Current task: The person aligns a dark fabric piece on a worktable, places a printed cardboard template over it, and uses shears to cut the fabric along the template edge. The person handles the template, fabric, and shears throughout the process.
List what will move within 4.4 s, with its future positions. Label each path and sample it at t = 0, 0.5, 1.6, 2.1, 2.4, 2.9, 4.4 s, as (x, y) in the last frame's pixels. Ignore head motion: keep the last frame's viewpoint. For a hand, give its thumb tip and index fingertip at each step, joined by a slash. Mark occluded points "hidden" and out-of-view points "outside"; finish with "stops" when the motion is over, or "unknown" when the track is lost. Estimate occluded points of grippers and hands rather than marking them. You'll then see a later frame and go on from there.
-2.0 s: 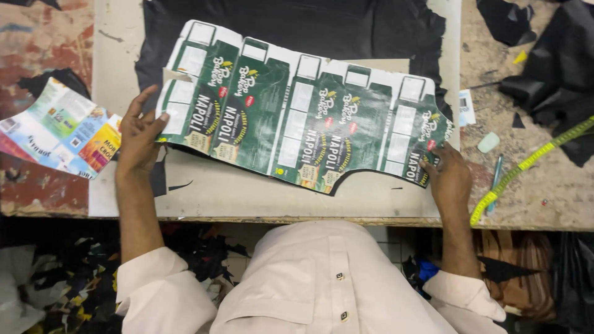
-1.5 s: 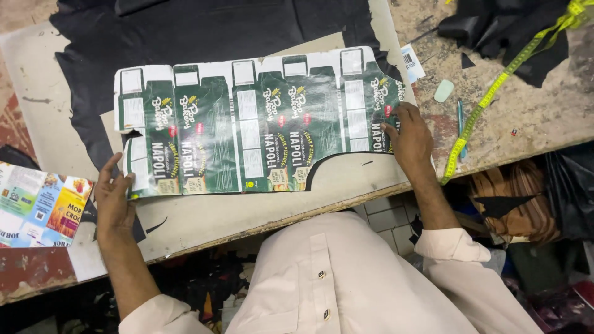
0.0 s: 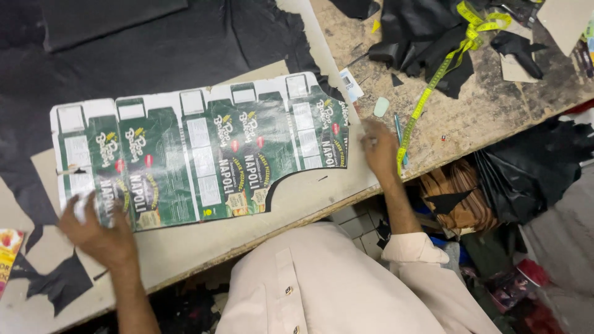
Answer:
green printed cardboard template: (202, 156) (217, 156) (233, 159) (229, 159) (226, 157) (227, 162) (240, 160)
teal utility knife: (400, 137) (404, 135) hidden hidden hidden hidden (360, 108)
left hand: (124, 207)/(104, 202) (260, 213)/(254, 204) (238, 205)/(201, 216) (238, 203)/(202, 211) (235, 202)/(201, 208) (239, 206)/(209, 208) (258, 215)/(251, 211)
right hand: (363, 140)/(365, 124) (404, 138)/(409, 134) (314, 166)/(301, 144) (314, 164)/(297, 142) (311, 163)/(295, 141) (312, 166)/(294, 144) (354, 127)/(360, 100)

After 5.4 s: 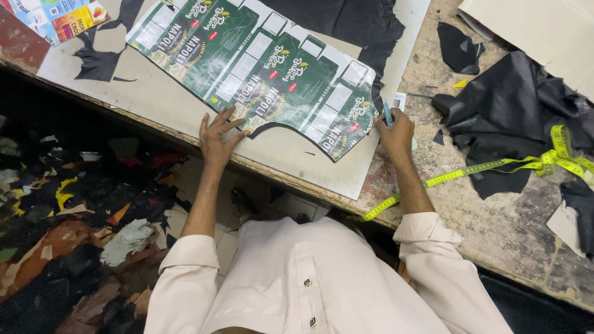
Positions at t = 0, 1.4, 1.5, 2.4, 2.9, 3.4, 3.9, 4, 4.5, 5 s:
green printed cardboard template: (255, 70) (236, 69) (232, 65) (227, 67) (229, 70) (234, 71) (236, 72) (235, 73) (237, 66) (243, 70)
teal utility knife: (388, 115) hidden hidden (243, 129) (261, 117) hidden hidden hidden (299, 138) (285, 163)
left hand: (250, 134)/(244, 121) (247, 142)/(233, 121) (246, 142)/(232, 120) (240, 142)/(232, 122) (242, 140)/(234, 122) (245, 139)/(237, 122) (246, 139)/(238, 121) (247, 138)/(239, 121) (231, 137)/(239, 118) (225, 141)/(240, 120)
right hand: (376, 120)/(382, 121) (267, 119)/(250, 117) (260, 122)/(243, 121) (260, 121)/(240, 126) (278, 120)/(259, 118) (294, 129)/(281, 121) (322, 150)/(312, 139) (335, 162)/(325, 149) (313, 150)/(305, 140) (292, 167)/(285, 162)

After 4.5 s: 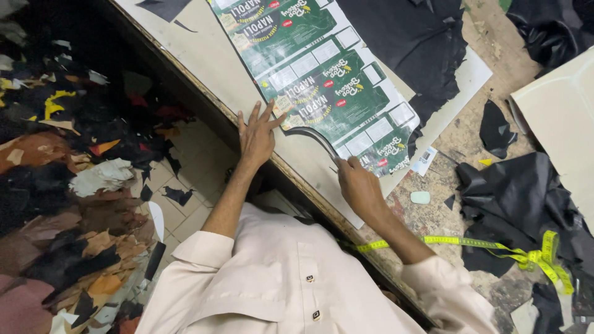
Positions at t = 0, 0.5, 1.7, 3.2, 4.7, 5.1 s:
green printed cardboard template: (308, 70) (312, 76) (321, 70) (331, 54) (336, 71) (333, 81)
teal utility knife: (336, 162) (316, 182) (324, 150) hidden (317, 170) (317, 170)
left hand: (269, 131)/(285, 117) (263, 133)/(286, 119) (271, 81)/(275, 67) (285, 61)/(272, 2) (284, 71)/(270, 5) (285, 71)/(269, 9)
right hand: (344, 179)/(341, 167) (321, 188)/(315, 180) (321, 142)/(324, 135) outside outside outside

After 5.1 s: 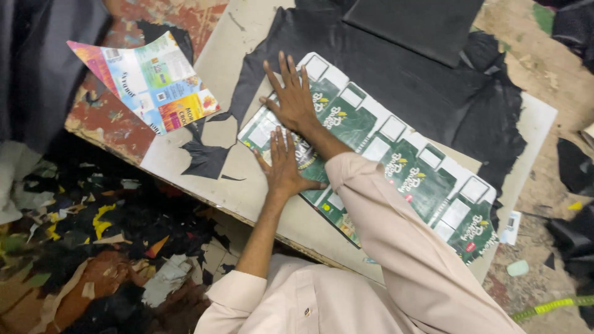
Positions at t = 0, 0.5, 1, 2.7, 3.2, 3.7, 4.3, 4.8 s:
green printed cardboard template: (367, 158) (344, 157) (340, 144) outside (556, 88) stops
folded black fabric piece: hidden hidden hidden (378, 219) (384, 223) (359, 206) (359, 192) (355, 191)
left hand: (324, 192)/(285, 134) (323, 201)/(283, 142) (347, 243)/(325, 217) (354, 256)/(330, 215) (358, 247)/(331, 214) (307, 157)/(277, 139) (284, 125)/(274, 120) (249, 120)/(240, 106)
right hand: (264, 102)/(270, 65) (473, 235)/(510, 215) (487, 254)/(519, 237) outside (436, 281)/(430, 269) (423, 267)/(416, 252) (420, 265)/(414, 248) (419, 264)/(413, 247)

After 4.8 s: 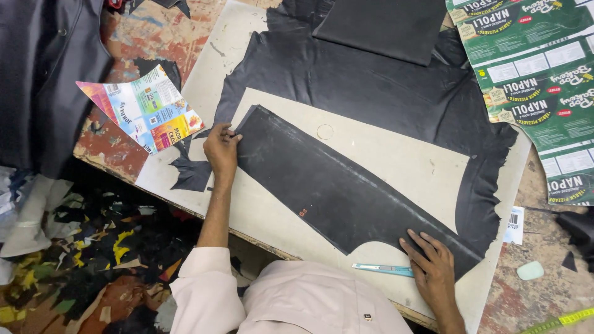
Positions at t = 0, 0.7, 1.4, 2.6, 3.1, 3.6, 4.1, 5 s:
folded black fabric piece: (339, 190) (341, 189) (344, 190) (329, 184) (329, 184) (327, 181) (333, 188) (333, 188)
left hand: (239, 136)/(230, 125) (237, 132)/(234, 123) (295, 146)/(268, 118) (296, 144)/(270, 117) (299, 144)/(273, 117) stops
right hand: (411, 259)/(401, 241) (406, 257)/(402, 242) (407, 258)/(403, 242) (476, 281)/(468, 266) (475, 282)/(468, 262) (474, 281)/(468, 263) (479, 288)/(480, 266) (477, 286)/(471, 269)

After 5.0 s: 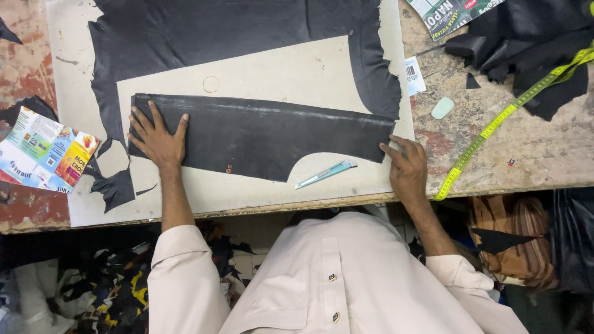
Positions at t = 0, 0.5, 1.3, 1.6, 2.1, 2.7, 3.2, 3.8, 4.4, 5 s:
folded black fabric piece: (255, 136) (255, 136) (255, 136) (255, 136) (255, 136) (255, 136) (255, 136) (237, 140) (226, 135) (220, 138)
teal utility knife: (326, 174) (326, 174) (323, 185) (414, 128) (446, 106) stops
large metal shears: hidden hidden hidden hidden hidden outside outside (540, 113) (454, 127) (427, 124)
left hand: (188, 117)/(149, 103) (184, 121)/(146, 109) (311, 144)/(315, 131) (312, 146)/(316, 137) (326, 139)/(329, 128) (391, 163)/(382, 146) (407, 154)/(394, 138) (394, 149)/(392, 148) (379, 139)/(375, 133) (378, 138)/(375, 133)
right hand: (395, 157)/(382, 145) (397, 158)/(383, 146) (336, 189)/(328, 180) (411, 136)/(414, 127) (487, 98)/(508, 70) outside unknown

